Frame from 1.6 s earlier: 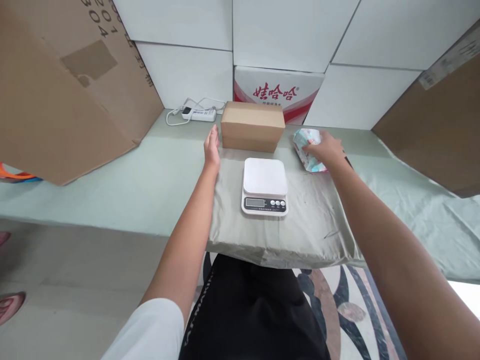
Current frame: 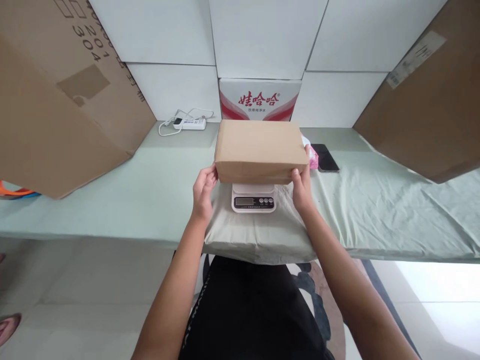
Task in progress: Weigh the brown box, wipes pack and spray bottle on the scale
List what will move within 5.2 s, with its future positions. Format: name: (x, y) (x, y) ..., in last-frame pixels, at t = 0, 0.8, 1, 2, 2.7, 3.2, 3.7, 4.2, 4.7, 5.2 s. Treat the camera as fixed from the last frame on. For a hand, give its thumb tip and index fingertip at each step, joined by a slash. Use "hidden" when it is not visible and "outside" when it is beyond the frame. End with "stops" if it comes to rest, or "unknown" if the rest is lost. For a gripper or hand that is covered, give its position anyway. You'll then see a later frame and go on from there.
small brown cardboard box: (260, 151) (259, 158) (259, 159) (251, 117) (237, 128) stops
pink and teal wipes pack: (311, 154) (311, 154) (311, 154) (311, 154) (311, 154) (290, 150) (274, 158) (251, 170) (247, 170) (253, 169)
left hand: (209, 176)/(218, 163) (212, 181)/(216, 168) (210, 182)/(215, 166) (203, 138)/(211, 129) (204, 132)/(204, 128) (196, 132)/(197, 127) stops
right hand: (294, 168)/(306, 141) (294, 174)/(302, 150) (302, 174)/(313, 148) (292, 131)/(295, 108) (264, 118)/(269, 107) (283, 153)/(297, 138) unknown

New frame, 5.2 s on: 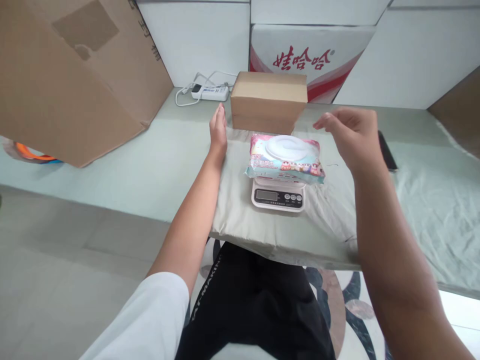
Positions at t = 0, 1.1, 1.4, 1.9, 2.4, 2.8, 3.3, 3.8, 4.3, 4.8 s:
small brown cardboard box: (269, 102) (269, 102) (269, 102) (269, 102) (267, 102) (300, 98) (302, 146) stops
pink and teal wipes pack: (285, 159) (333, 148) (339, 124) (334, 126) (380, 128) stops
left hand: (216, 104)/(219, 97) (222, 103)/(224, 100) (222, 103)/(226, 101) (224, 104)/(227, 101) (230, 101)/(237, 100) (235, 120)/(241, 112) (234, 173)/(238, 155) (225, 170)/(230, 152) (220, 168)/(228, 151) (228, 169)/(236, 150)
right hand: (319, 118)/(314, 131) (323, 149)/(331, 121) (330, 126)/(351, 102) (328, 106)/(343, 111) (309, 79)/(303, 76) (356, 107)/(369, 73) (355, 172)/(365, 136) (385, 170)/(395, 138) (395, 169)/(369, 149) (381, 169)/(358, 149)

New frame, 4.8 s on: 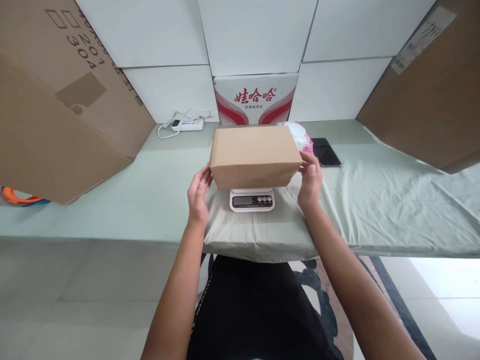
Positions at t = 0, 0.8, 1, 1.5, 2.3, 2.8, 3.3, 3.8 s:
small brown cardboard box: (255, 157) (237, 125) (238, 128) stops
pink and teal wipes pack: (301, 138) (301, 138) (301, 138) (285, 136) (290, 137) (243, 163) (240, 165) (238, 162)
left hand: (201, 181)/(209, 167) (208, 132)/(212, 130) (209, 135)/(212, 131) (199, 140)/(191, 131) (200, 139)/(197, 132) stops
right hand: (310, 164)/(297, 153) (266, 123)/(265, 114) (264, 129)/(264, 121) (276, 130)/(292, 111) (289, 140)/(287, 125) (248, 176)/(230, 150) (248, 178)/(226, 160) (251, 174)/(244, 146)

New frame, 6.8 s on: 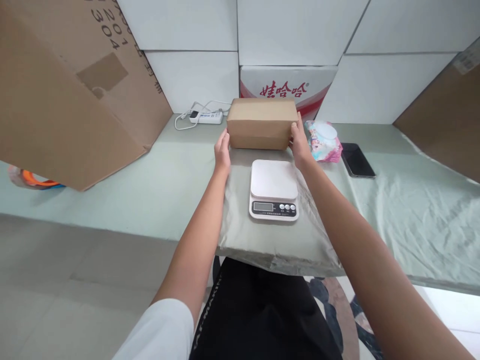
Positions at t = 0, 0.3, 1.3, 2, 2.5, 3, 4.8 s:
small brown cardboard box: (262, 124) (284, 133) (289, 164) (287, 163) (288, 162) (288, 157) (261, 126)
left hand: (227, 129)/(230, 124) (232, 149)/(233, 143) (235, 185)/(235, 172) (230, 185)/(231, 169) (230, 185)/(232, 171) (237, 175)/(238, 159) (226, 135)/(222, 127)
right hand: (291, 125)/(288, 111) (323, 156)/(336, 125) (330, 183)/(339, 153) (345, 181)/(351, 152) (342, 181)/(340, 156) (338, 177)/(337, 149) (306, 149)/(331, 124)

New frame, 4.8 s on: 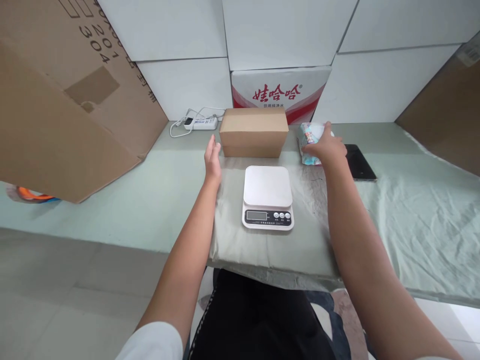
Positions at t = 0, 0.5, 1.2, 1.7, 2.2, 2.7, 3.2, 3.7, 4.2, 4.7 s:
pink and teal wipes pack: (313, 143) (327, 135) (278, 163) (266, 175) (267, 174) (271, 176) (271, 176) (266, 176) (276, 177) hidden
right hand: (301, 152)/(327, 125) (336, 132)/(325, 126) (285, 174)/(275, 140) (280, 192)/(257, 159) (281, 194)/(259, 159) (317, 150)/(315, 168) (314, 156)/(308, 168) (259, 194)/(246, 154) (271, 184)/(262, 152) unknown

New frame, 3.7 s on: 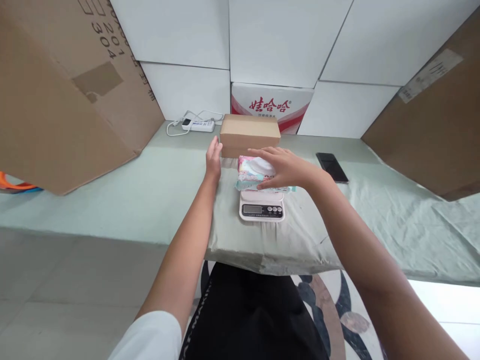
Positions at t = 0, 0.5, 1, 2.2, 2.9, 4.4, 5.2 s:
small brown cardboard box: (250, 134) (250, 134) (250, 134) (248, 133) (272, 167) stops
pink and teal wipes pack: (263, 174) (271, 175) hidden (310, 155) stops
left hand: (221, 142)/(218, 134) (221, 141)/(217, 134) (219, 141)/(216, 134) (223, 139)/(223, 134) (231, 188)/(229, 179) (229, 182)/(227, 177) (232, 182)/(230, 173)
right hand: (258, 188)/(247, 153) (268, 180)/(260, 153) unknown

